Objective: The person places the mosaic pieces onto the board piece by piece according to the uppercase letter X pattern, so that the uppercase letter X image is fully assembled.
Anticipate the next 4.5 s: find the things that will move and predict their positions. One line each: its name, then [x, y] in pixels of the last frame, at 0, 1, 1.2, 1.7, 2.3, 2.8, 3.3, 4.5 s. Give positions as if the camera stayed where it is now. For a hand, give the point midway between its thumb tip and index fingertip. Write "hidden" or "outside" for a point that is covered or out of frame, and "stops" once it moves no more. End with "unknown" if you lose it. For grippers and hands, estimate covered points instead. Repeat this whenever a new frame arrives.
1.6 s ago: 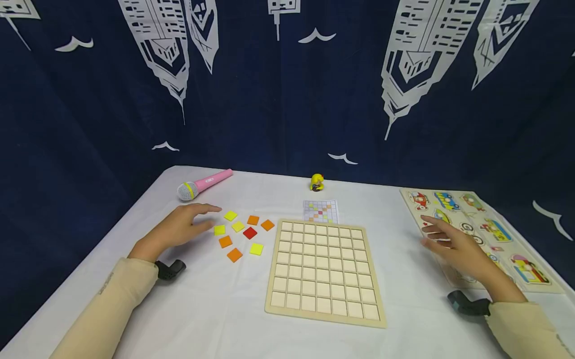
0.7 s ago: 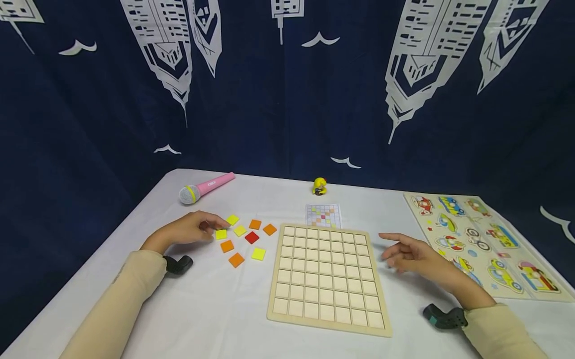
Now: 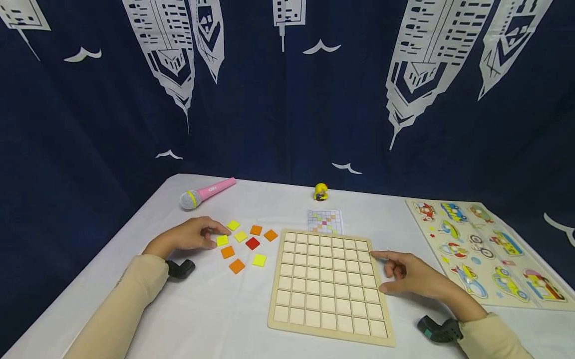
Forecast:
yellow square mosaic tile: [222, 240] [224, 232] [231, 232] [250, 234] [276, 237] [293, 243] [299, 242] [301, 245]
left hand: [228, 240] [229, 235] [234, 234] [253, 238] [280, 241] [298, 246] [303, 245] [304, 242]

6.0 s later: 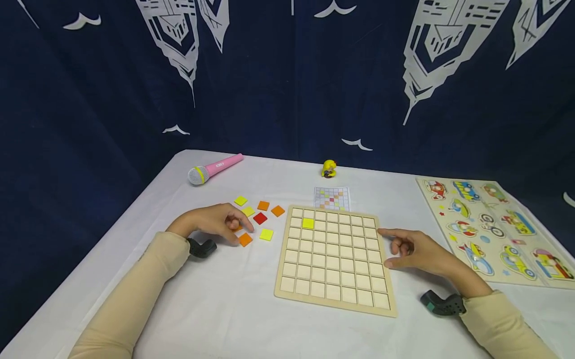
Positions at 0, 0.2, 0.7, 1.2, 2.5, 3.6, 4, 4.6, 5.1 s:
orange square mosaic tile: [245, 239] [245, 239] [245, 239] [245, 239] [281, 227] [328, 224] [347, 222] [366, 225] [364, 225]
left hand: [250, 239] [249, 240] [249, 240] [248, 241] [283, 228] [330, 226] [351, 225] [369, 227] [369, 227]

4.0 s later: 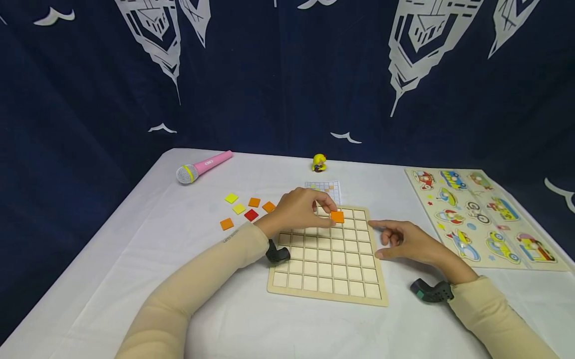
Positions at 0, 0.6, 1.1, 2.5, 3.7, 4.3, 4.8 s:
orange square mosaic tile: [337, 216] [356, 218] [354, 218] [349, 223] stops
left hand: [341, 219] [359, 221] [359, 220] [355, 226] [317, 222] [274, 220] [261, 225]

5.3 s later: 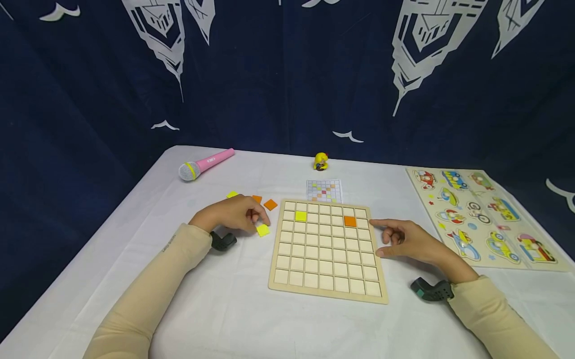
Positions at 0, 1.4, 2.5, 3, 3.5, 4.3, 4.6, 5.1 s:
yellow square mosaic tile: [263, 230] [291, 230] [311, 227] stops
left hand: [266, 230] [293, 232] [313, 228] [314, 229] [315, 230] [297, 221] [282, 215] [252, 214]

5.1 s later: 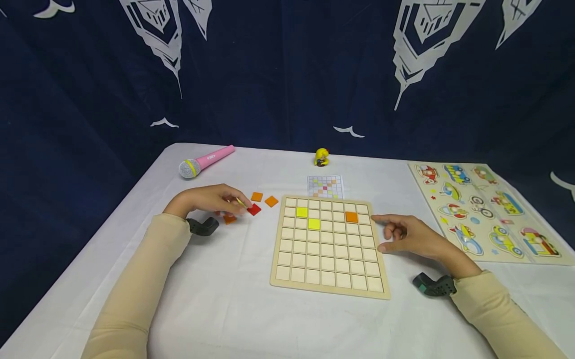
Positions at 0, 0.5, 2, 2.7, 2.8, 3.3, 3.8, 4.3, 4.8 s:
orange square mosaic tile: [230, 218] [230, 218] [234, 220] [260, 222] [265, 224] [281, 225] [306, 224] [327, 222] [340, 222]
left hand: [252, 211] [234, 219] [237, 221] [260, 224] [264, 225] [281, 226] [305, 227] [327, 224] [343, 224]

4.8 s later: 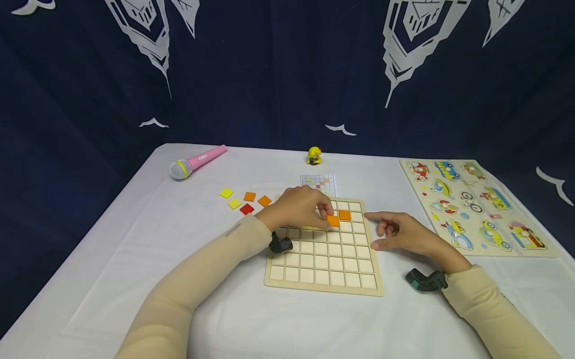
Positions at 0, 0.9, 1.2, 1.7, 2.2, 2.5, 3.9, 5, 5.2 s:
red square mosaic tile: [247, 209] [247, 209] [247, 209] [247, 209] hidden hidden [246, 210] [257, 209] [260, 210]
left hand: [336, 223] [336, 227] [337, 226] [331, 226] [309, 218] [293, 208] [250, 210] [258, 211] [262, 211]

